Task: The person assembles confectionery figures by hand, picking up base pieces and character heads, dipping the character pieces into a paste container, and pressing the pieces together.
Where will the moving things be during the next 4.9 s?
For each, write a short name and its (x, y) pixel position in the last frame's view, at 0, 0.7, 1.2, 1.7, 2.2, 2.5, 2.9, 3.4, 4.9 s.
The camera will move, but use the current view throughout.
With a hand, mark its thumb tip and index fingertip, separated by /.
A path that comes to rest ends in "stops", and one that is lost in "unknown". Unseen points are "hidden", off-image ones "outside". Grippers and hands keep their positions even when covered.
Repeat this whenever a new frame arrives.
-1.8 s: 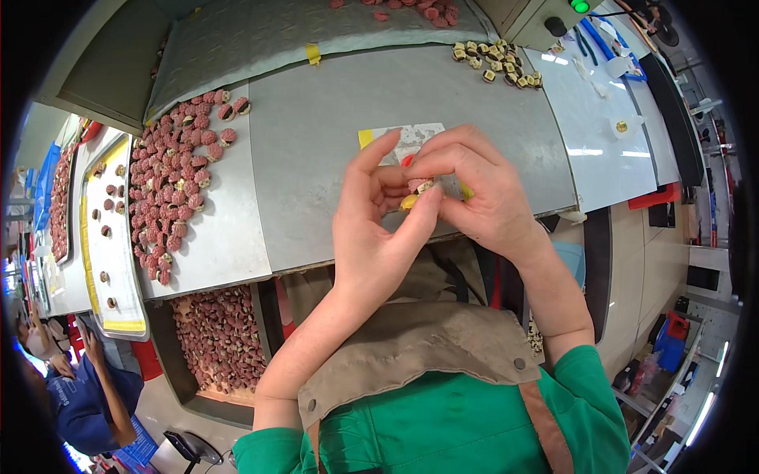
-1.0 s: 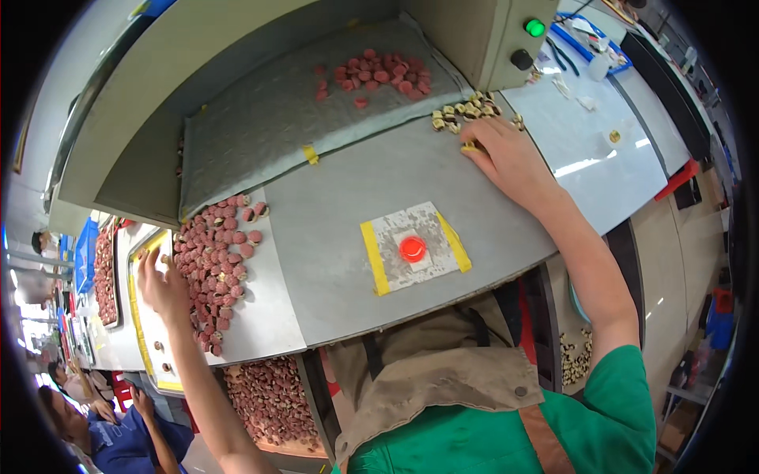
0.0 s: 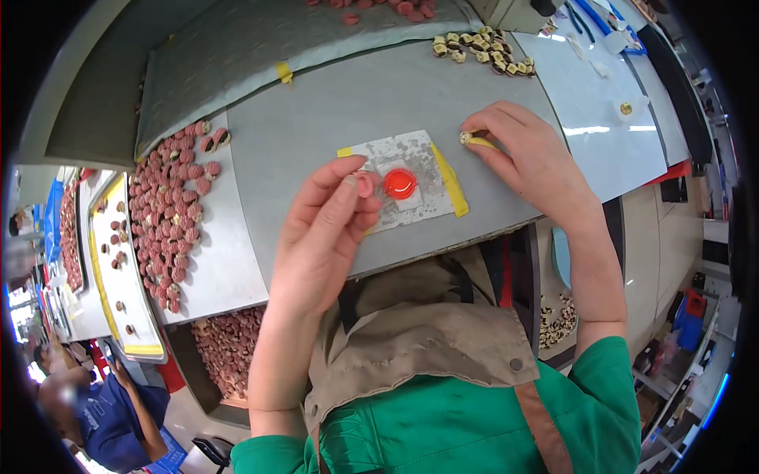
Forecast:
cream and brown character head: (466, 137) (390, 190) (388, 192) (397, 185) (372, 199) (366, 199) (383, 216) (380, 217) hidden
pink berry-shaped shell: (363, 184) (333, 193) (340, 195) (341, 198) (358, 203) (360, 204) (371, 215) (376, 210) hidden
pink berry-shaped shell: (351, 19) (351, 19) (351, 19) (351, 19) (351, 19) (351, 19) (351, 19) (351, 19) (309, 142)
left hand: (340, 185)/(358, 158) (310, 202)/(331, 165) (312, 201)/(329, 167) (325, 209)/(336, 167) (331, 210)/(347, 179) (341, 212)/(347, 182) (359, 228)/(345, 181) (386, 222)/(358, 170) (312, 138)/(309, 113)
right hand: (482, 144)/(476, 129) (417, 194)/(393, 180) (416, 198)/(396, 185) (419, 193)/(404, 178) (393, 206)/(377, 183) (385, 211)/(373, 186) (374, 239)/(375, 194) (383, 227)/(374, 204) (478, 130)/(480, 107)

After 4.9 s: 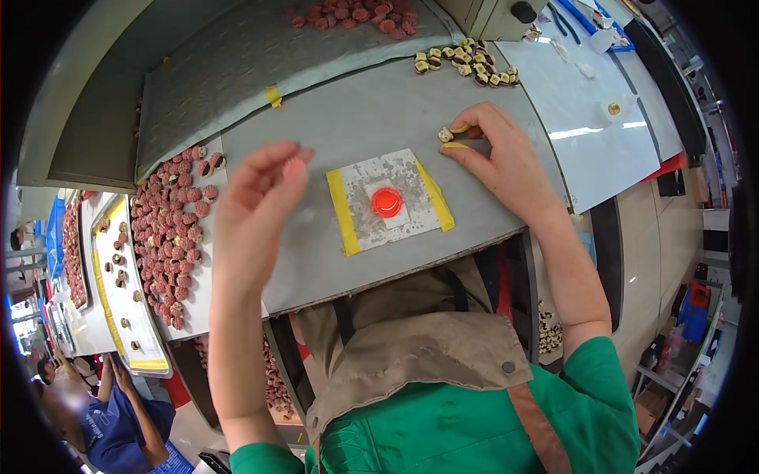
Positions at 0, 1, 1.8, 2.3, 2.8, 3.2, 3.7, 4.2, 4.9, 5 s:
cream and brown character head: (446, 135) (365, 220) (375, 216) (361, 223) (370, 241) (382, 238) hidden hidden hidden hidden
pink berry-shaped shell: (294, 169) (301, 250) (305, 234) (340, 236) (351, 249) (372, 238) hidden hidden hidden hidden
pink berry-shaped shell: hidden hidden hidden hidden hidden hidden hidden hidden (304, 36) (303, 52)
left hand: (294, 169)/(292, 143) (318, 250)/(322, 220) (306, 236)/(316, 200) (329, 231)/(346, 202) (346, 240)/(340, 195) (389, 248)/(348, 193) (188, 239)/(185, 220) (127, 205)/(113, 193) (324, 39)/(306, 33) (314, 53)/(302, 43)
right hand: (458, 147)/(459, 123) (391, 218)/(368, 207) (399, 218)/(372, 206) (379, 228)/(364, 209) (366, 249)/(365, 210) (384, 240)/(377, 225) (419, 178)/(408, 146) (437, 76)/(433, 60) (454, 163)/(449, 144) (455, 161)/(453, 144)

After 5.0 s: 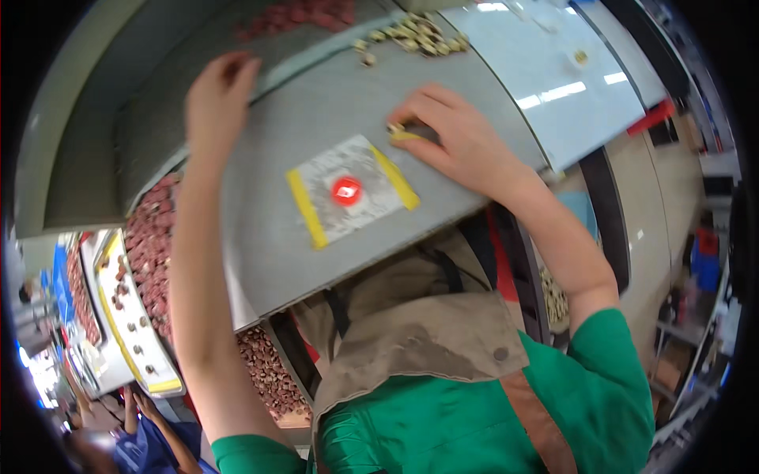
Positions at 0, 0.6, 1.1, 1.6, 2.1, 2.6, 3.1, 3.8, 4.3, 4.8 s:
cream and brown character head: (396, 128) (373, 140) (358, 143) (353, 150) (322, 205) (366, 149) (359, 156) (320, 207) (320, 218) (320, 210)
pink berry-shaped shell: (245, 68) (266, 215) (261, 225) (259, 230) (255, 234) (254, 234) (254, 234) (255, 237) (255, 235) (258, 240)
left hand: (253, 67)/(244, 60) (252, 232)/(249, 197) (243, 239)/(251, 203) (242, 243)/(251, 205) (239, 248)/(251, 210) unknown
right hand: (404, 140)/(398, 123) (379, 151)/(365, 131) (376, 152)/(355, 133) (370, 156)/(353, 139) (347, 201)/(322, 191) (374, 155)/(374, 137) (379, 154)/(356, 144) (342, 209)/(325, 197) (340, 215)/(319, 206) (344, 206)/(317, 200)

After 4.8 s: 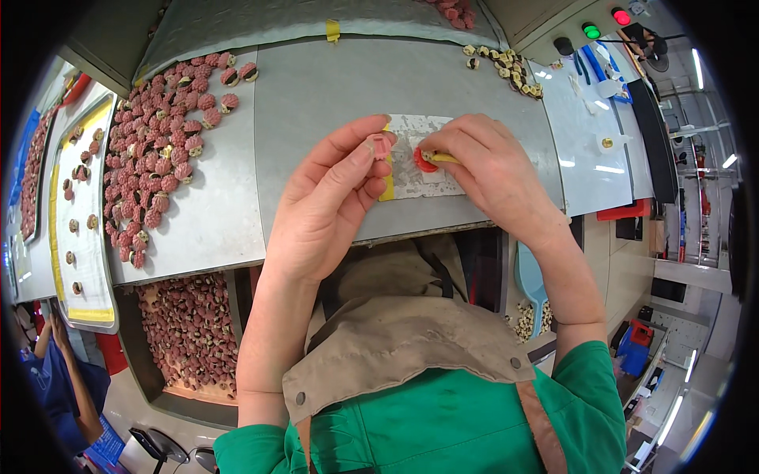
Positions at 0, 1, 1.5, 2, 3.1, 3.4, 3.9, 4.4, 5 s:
cream and brown character head: (427, 155) (398, 146) (424, 174) hidden hidden hidden hidden hidden hidden
pink berry-shaped shell: (379, 147) (387, 148) (418, 168) hidden hidden hidden hidden hidden hidden
translucent squeeze bottle: (605, 143) (605, 143) (605, 143) (605, 143) (605, 143) (605, 133) (560, 145) (499, 165) (493, 162)
left hand: (356, 146)/(375, 118) (376, 156)/(377, 125) (422, 179)/(378, 112) (220, 130)/(214, 107) (600, 430)/(654, 439) (585, 406)/(653, 421) unknown
right hand: (449, 163)/(435, 145) (405, 171)/(407, 132) (417, 186)/(417, 156) (488, 177)/(490, 142) (637, 166)/(644, 166) (602, 134)/(605, 135) (555, 157)/(562, 132) (508, 186)/(512, 153) (506, 182)/(508, 151)

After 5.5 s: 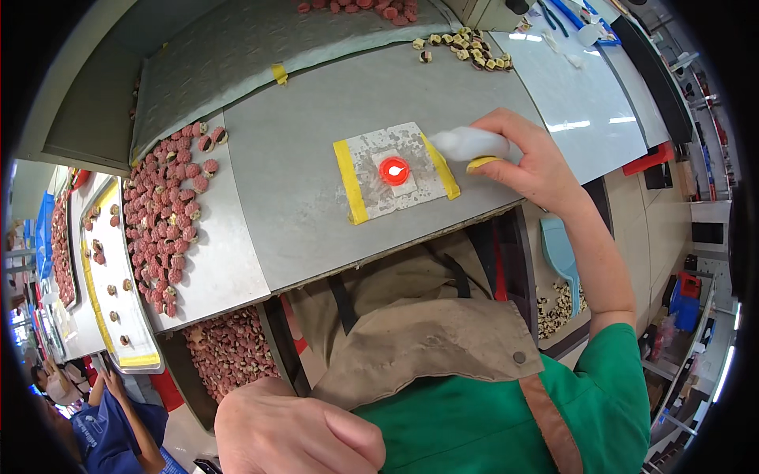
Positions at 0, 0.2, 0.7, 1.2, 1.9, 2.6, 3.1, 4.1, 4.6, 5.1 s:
translucent squeeze bottle: (472, 145) (544, 109) (601, 89) (593, 94) stops
cream and brown character head: (425, 57) (425, 57) (425, 57) (425, 57) (425, 57) (425, 57) (425, 57) (439, 86) (462, 115) (456, 114)
right hand: (480, 172)/(473, 138) (529, 134)/(527, 103) (591, 87)/(598, 85) (606, 96)/(605, 84) (510, 71)/(513, 50) (508, 70)/(512, 49) (508, 69)/(511, 48) (446, 99)/(437, 75) (474, 127)/(470, 100) (468, 124)/(460, 102)

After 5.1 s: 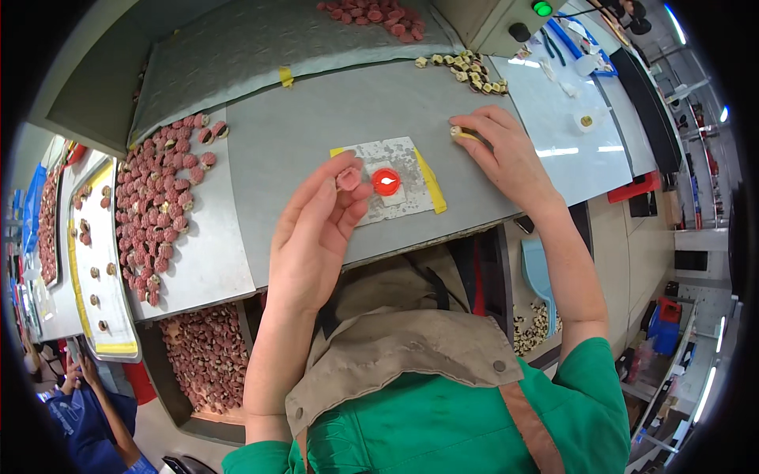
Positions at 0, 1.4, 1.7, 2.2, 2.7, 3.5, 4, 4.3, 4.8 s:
cream and brown character head: (455, 132) (399, 174) (366, 185) (393, 206) (396, 211) hidden hidden hidden hidden
pink berry-shaped shell: (349, 179) (354, 192) (357, 195) (380, 204) (389, 206) hidden hidden hidden hidden
cream and brown character head: hidden hidden hidden hidden hidden hidden hidden (455, 137) (431, 157)
pink berry-shaped shell: hidden hidden hidden hidden hidden hidden hidden (320, 123) (349, 187)
left hand: (333, 186)/(343, 158) (337, 198)/(349, 174) (339, 194)/(355, 177) (373, 209)/(357, 163) (400, 220)/(369, 164) (203, 100)/(197, 75) (349, 23)/(342, 16) (311, 111)/(324, 101) (324, 190)/(343, 164)
right hand: (466, 142)/(461, 121) (403, 190)/(391, 167) (382, 193)/(368, 171) (389, 220)/(381, 186) (392, 213)/(391, 197) (444, 98)/(436, 87) (465, 143)/(452, 122) (467, 146)/(456, 129) (444, 165)/(438, 149)

